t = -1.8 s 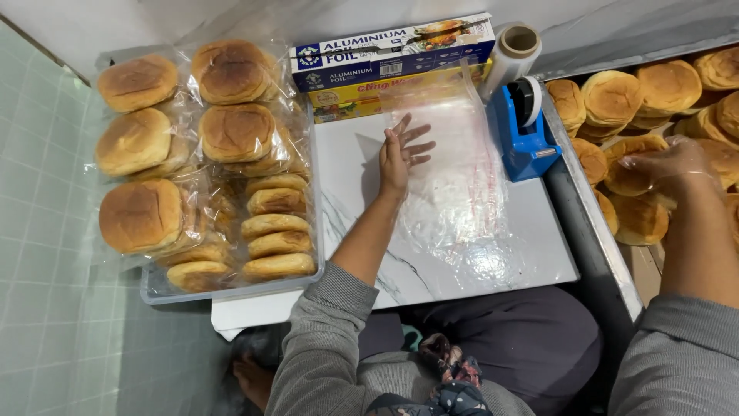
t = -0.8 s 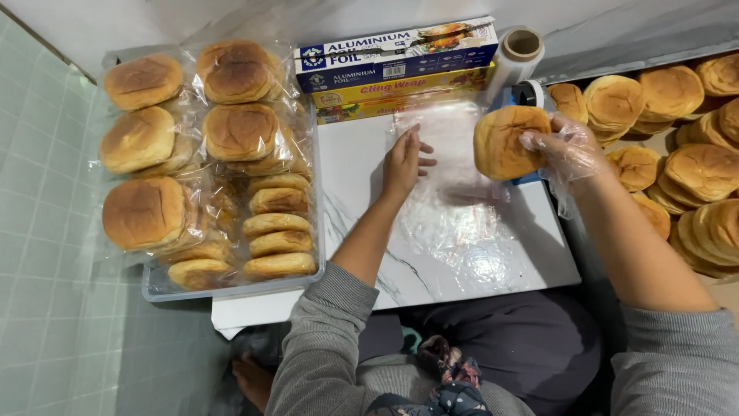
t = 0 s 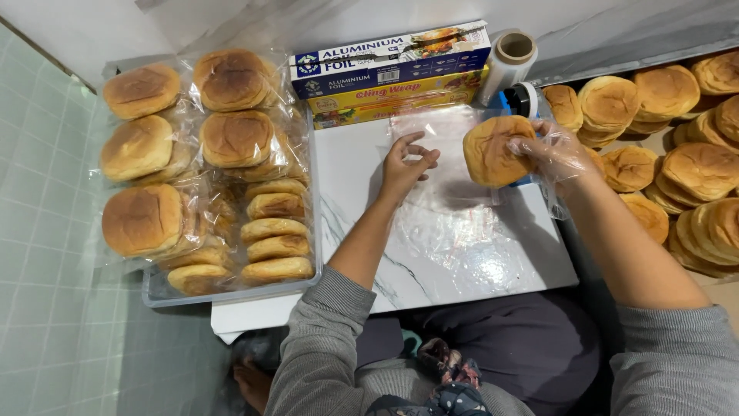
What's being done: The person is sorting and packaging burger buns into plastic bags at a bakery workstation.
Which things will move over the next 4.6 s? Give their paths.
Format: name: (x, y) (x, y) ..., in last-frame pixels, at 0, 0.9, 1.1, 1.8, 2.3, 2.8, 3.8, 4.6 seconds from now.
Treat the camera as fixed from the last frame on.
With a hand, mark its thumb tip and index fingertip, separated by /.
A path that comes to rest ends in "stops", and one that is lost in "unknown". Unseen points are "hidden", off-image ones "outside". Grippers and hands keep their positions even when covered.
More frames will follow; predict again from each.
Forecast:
golden burger bun: (499, 150) (464, 154) (461, 164) (438, 157) (430, 146) (457, 159) (465, 162) (450, 156)
clear plastic bag: (453, 159) (471, 162) (468, 165) (452, 153) (438, 131) (471, 144) (462, 147) (455, 154)
left hand: (438, 149)/(421, 134) (445, 161)/(442, 145) (455, 175)/(446, 151) (443, 155)/(429, 142) (432, 146)/(421, 133) (408, 134)/(431, 128) (426, 136)/(427, 141) (418, 140)/(421, 159)
right hand: (511, 143)/(518, 126) (499, 161)/(495, 135) (493, 166)/(494, 141) (519, 128)/(506, 136) (504, 141)/(504, 128) (484, 148)/(490, 139) (505, 142)/(503, 139) (492, 147)/(495, 163)

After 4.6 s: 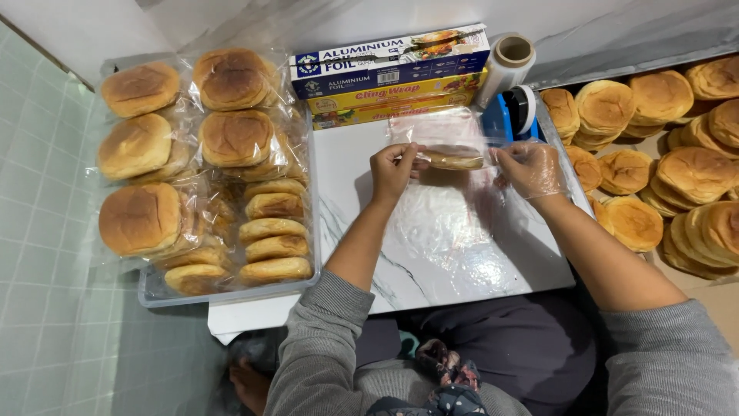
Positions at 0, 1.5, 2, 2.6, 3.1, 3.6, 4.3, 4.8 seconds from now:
golden burger bun: (450, 158) (450, 156) (451, 171) (418, 150) (223, 132) (101, 130) (123, 134) (122, 138)
clear plastic bag: (455, 156) (450, 157) (451, 171) (413, 148) (225, 133) (101, 133) (123, 135) (122, 139)
left hand: (418, 142)/(421, 161) (427, 147)/(423, 158) (452, 163)/(450, 154) (404, 136)/(411, 135) (200, 150)/(206, 135) (90, 134)/(55, 139) (112, 131)/(90, 116) (129, 137)/(53, 111)
right hand: (492, 150)/(495, 165) (462, 179)/(451, 144) (467, 167)/(464, 166) (477, 162)/(476, 160) (477, 166)/(475, 164) (479, 164)/(477, 167) (478, 164)/(477, 168) (480, 182)/(467, 167)

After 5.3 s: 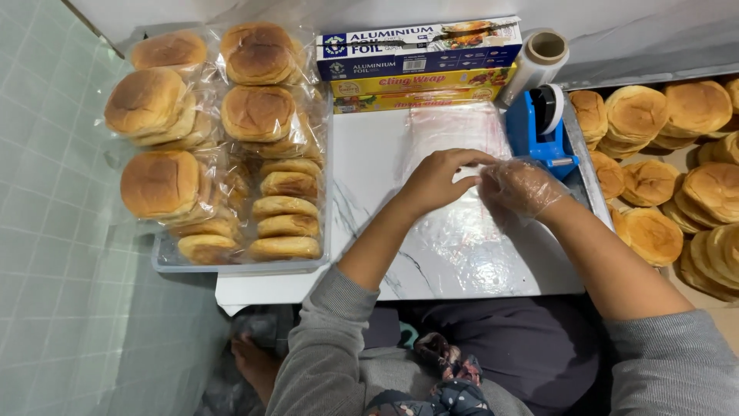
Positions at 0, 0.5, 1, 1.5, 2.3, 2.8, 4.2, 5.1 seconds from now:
clear plastic bag: (460, 179) (464, 171) (469, 150) (457, 131) (473, 144) (480, 148) (476, 150) (483, 148)
left hand: (476, 183)/(490, 160) (467, 161)/(476, 153) (442, 136)/(451, 134) (425, 128)/(436, 123) (458, 140)/(443, 123) (469, 151)/(461, 155) (435, 126)/(454, 115) (439, 127)/(459, 116)
right hand: (490, 194)/(486, 173) (502, 156)/(502, 152) (503, 152)/(503, 145) (474, 193)/(476, 183) (520, 146)/(529, 130) (512, 150)/(513, 145) (498, 182)/(482, 132) (479, 188)/(456, 158)

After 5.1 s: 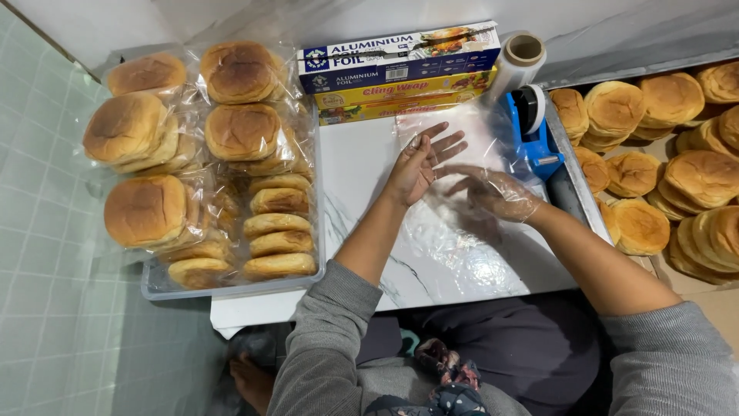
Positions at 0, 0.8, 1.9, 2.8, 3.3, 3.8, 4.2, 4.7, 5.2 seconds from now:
clear plastic bag: (471, 153) (475, 164) (484, 176) (483, 176) (484, 176) (479, 180) (481, 190) (482, 186) (481, 177)
left hand: (426, 134)/(445, 121) (462, 162)/(460, 128) (439, 147)/(460, 151) (450, 144)/(467, 144) (435, 140)/(461, 145) (432, 138)/(465, 143) (445, 147)/(474, 154) (406, 132)/(483, 148) (444, 144)/(477, 139)
right hand: (470, 192)/(446, 163) (518, 159)/(498, 108) (491, 184)/(458, 146) (450, 183)/(435, 174) (481, 184)/(458, 144) (482, 193)/(458, 143) (460, 187)/(440, 162) (459, 195)/(445, 165) (465, 198)/(444, 153)

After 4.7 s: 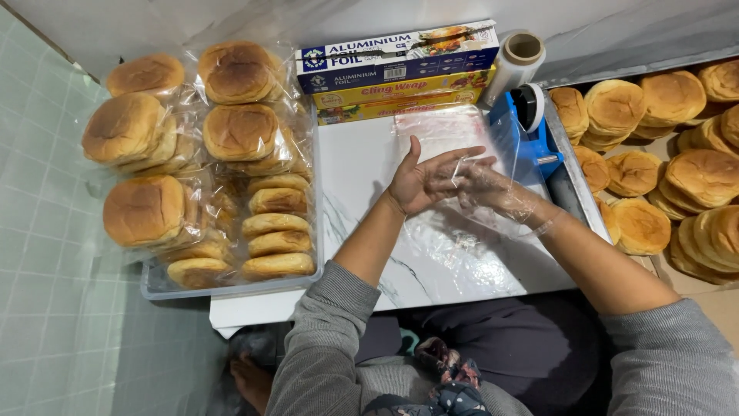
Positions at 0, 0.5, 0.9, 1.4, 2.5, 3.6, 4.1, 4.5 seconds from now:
clear plastic bag: (483, 185) (482, 176) (466, 164) (454, 136) (469, 152) (458, 139) stops
left hand: (406, 131)/(484, 146) (445, 143)/(478, 138) (427, 133)/(453, 127) (401, 125)/(423, 111) (447, 152)/(447, 122) (413, 129)/(430, 122) stops
right hand: (460, 194)/(446, 164) (466, 197)/(445, 152) (476, 194)/(451, 181) (478, 184)/(459, 175) (506, 165)/(498, 109) (687, 146)/(725, 126) unknown

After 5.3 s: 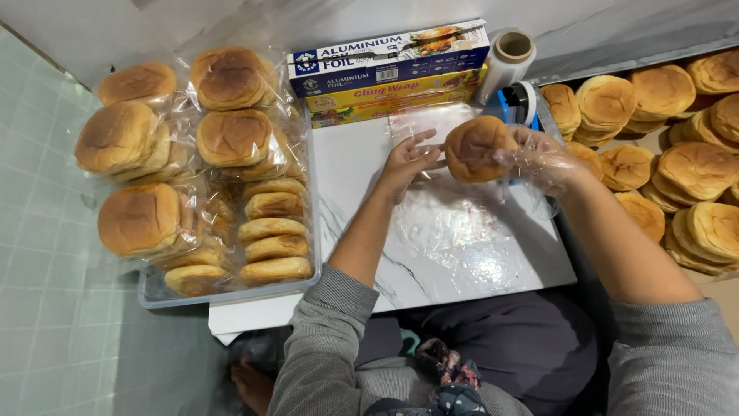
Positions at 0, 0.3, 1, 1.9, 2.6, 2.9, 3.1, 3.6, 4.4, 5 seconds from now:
clear plastic bag: (464, 159) (472, 171) (469, 174) (446, 138) (467, 131) (461, 154) (458, 151) (454, 146) (446, 151) (447, 159)
golden burger bun: (479, 149) (467, 166) (459, 172) (432, 145) (461, 148) (461, 166) (456, 165) (451, 157) (440, 152) (446, 155)
left hand: (441, 151)/(434, 133) (452, 169)/(446, 145) (460, 180)/(452, 153) (428, 141)/(421, 139) (421, 144)/(440, 132) (428, 144)/(435, 131) (421, 132)/(432, 132) (419, 129)/(423, 132) (408, 134)/(411, 148) (414, 161)/(409, 166)
right hand: (495, 152)/(495, 141) (474, 167)/(474, 145) (479, 159)/(478, 138) (498, 139)/(506, 133) (477, 145)/(487, 129) (468, 162)/(477, 139) (465, 158)/(473, 140) (503, 130)/(504, 126) (486, 138)/(490, 151) (481, 168)/(495, 173)

